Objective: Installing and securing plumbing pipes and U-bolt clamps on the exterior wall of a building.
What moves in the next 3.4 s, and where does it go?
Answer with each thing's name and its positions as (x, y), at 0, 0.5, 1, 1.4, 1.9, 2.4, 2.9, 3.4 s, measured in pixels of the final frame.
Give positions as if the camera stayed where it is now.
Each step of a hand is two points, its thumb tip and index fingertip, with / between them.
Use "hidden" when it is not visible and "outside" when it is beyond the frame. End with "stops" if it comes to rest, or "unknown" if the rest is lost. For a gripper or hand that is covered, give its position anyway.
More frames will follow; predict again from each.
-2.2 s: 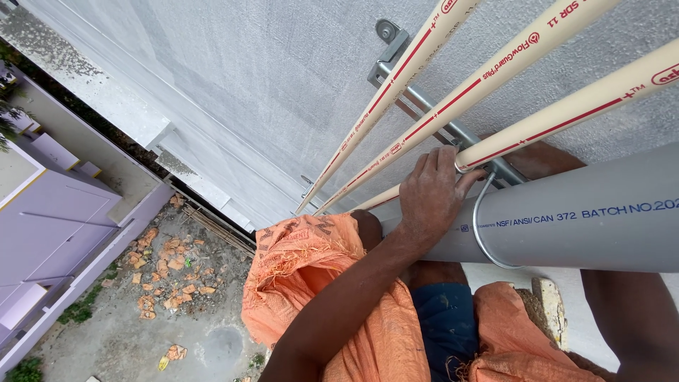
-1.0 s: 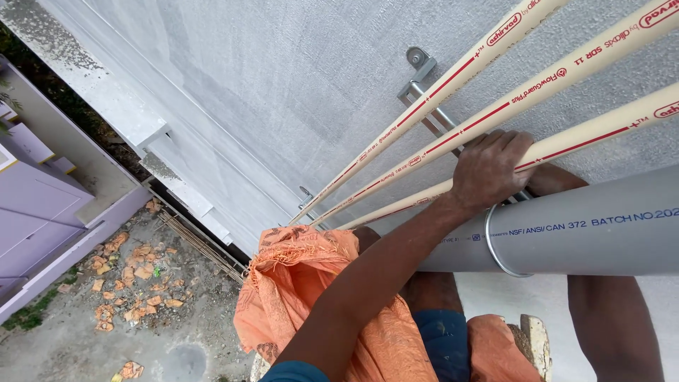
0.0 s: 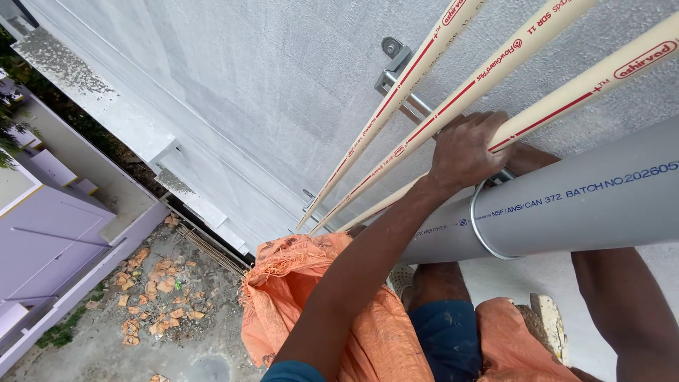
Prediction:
small steel U-bolt clamp: hidden hidden hidden hidden (459, 208) (485, 190) hidden hidden
left hand: (517, 141)/(506, 128) (515, 170)/(495, 155) (528, 246)/(574, 144) (542, 248)/(585, 141) (484, 259)/(517, 174) (493, 207)/(487, 176) (560, 201)/(528, 181) (545, 215)/(519, 182)
right hand: (509, 183)/(507, 190) (490, 176)/(486, 181) (480, 189)/(472, 157) (483, 174)/(472, 179) (484, 181)/(472, 187) (525, 192)/(516, 194) unknown

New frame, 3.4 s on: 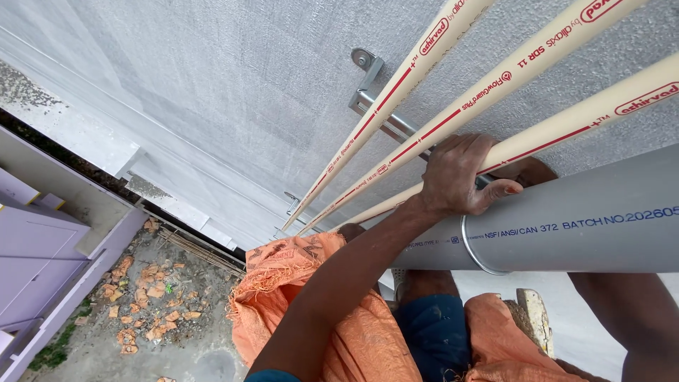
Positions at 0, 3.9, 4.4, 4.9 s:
small steel U-bolt clamp: hidden (367, 240) (349, 246) (369, 253)
left hand: (521, 192)/(496, 159) (348, 226)/(365, 238) (339, 231)/(352, 247) (353, 240)/(364, 253)
right hand: (581, 257)/(584, 246) (600, 324)/(568, 284) (375, 227)/(369, 227) (387, 230)/(381, 234)

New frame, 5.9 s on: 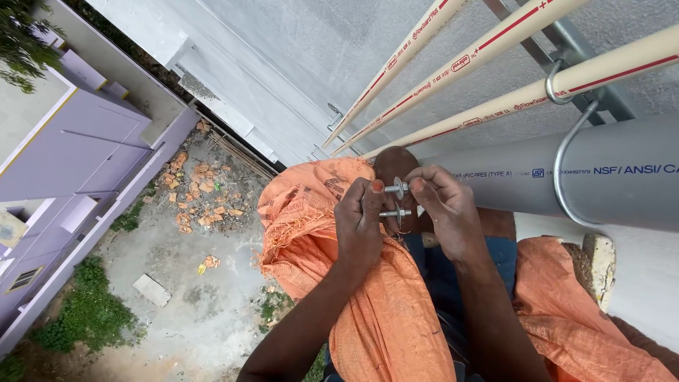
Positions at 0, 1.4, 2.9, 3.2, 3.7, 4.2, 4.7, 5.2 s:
right hand: (414, 188)/(407, 186) (415, 187)/(407, 187) (414, 201)/(403, 212) (411, 206)/(401, 201) (413, 201)/(403, 209) (415, 207)/(410, 201) (416, 206)/(405, 211) (413, 215)/(412, 199)

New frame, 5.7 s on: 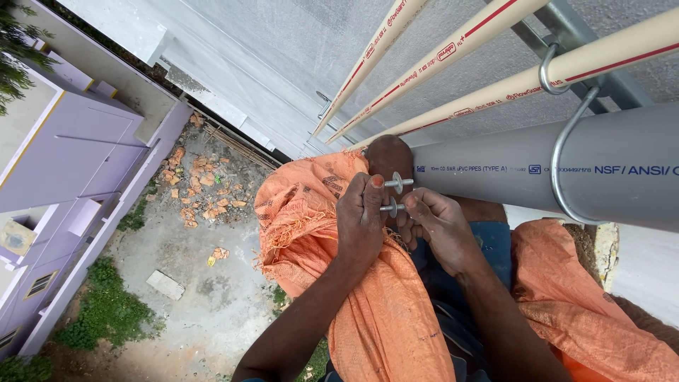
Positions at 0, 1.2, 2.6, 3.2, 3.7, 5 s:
small steel U-bolt clamp: (387, 196) (392, 200) (392, 199) (403, 201) (420, 203) (447, 49)
left hand: (377, 179)/(384, 200) (379, 182)/(385, 203) (378, 184)/(387, 203) (392, 190)/(398, 204) (415, 199)/(414, 207) (474, 71)/(447, 12)
right hand: (413, 199)/(400, 205) (438, 189)/(411, 190) (403, 212)/(393, 199) (404, 218)/(398, 203) (421, 219)/(421, 210) outside

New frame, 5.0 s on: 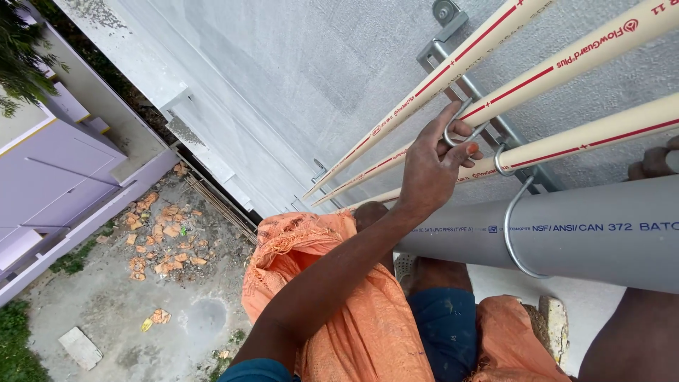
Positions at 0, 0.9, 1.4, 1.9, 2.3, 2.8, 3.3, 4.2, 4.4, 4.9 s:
small steel U-bolt clamp: (454, 127) (457, 132) (464, 134) (469, 133) (465, 129) (463, 129) (465, 129) (465, 132) (463, 131) (469, 133)
left hand: (472, 145)/(456, 104) (477, 152)/(471, 108) (489, 152)/(470, 115) (490, 151)/(473, 115) (490, 150)/(469, 114) (488, 146)/(469, 109) (493, 150)/(469, 111) stops
right hand: outside/(670, 234) (497, 100)/(492, 91) (500, 104)/(490, 99) (514, 89)/(486, 94) (509, 99)/(488, 88) (513, 95)/(490, 91) (510, 94)/(485, 101) (493, 111)/(477, 103) (504, 106)/(484, 106) (488, 110)/(476, 115)

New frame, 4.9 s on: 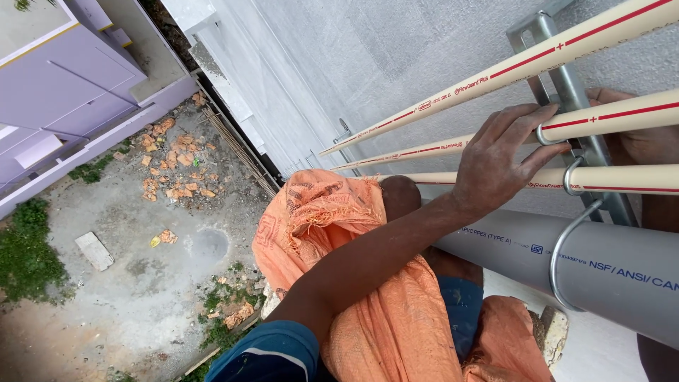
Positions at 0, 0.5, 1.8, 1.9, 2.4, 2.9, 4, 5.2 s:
right hand: (561, 108)/(542, 110) (586, 120)/(576, 123) (596, 113)/(582, 116) (599, 111)/(582, 116) (603, 128)/(584, 127) (586, 129)/(568, 130) (584, 138)/(573, 133) (654, 111)/(633, 123)

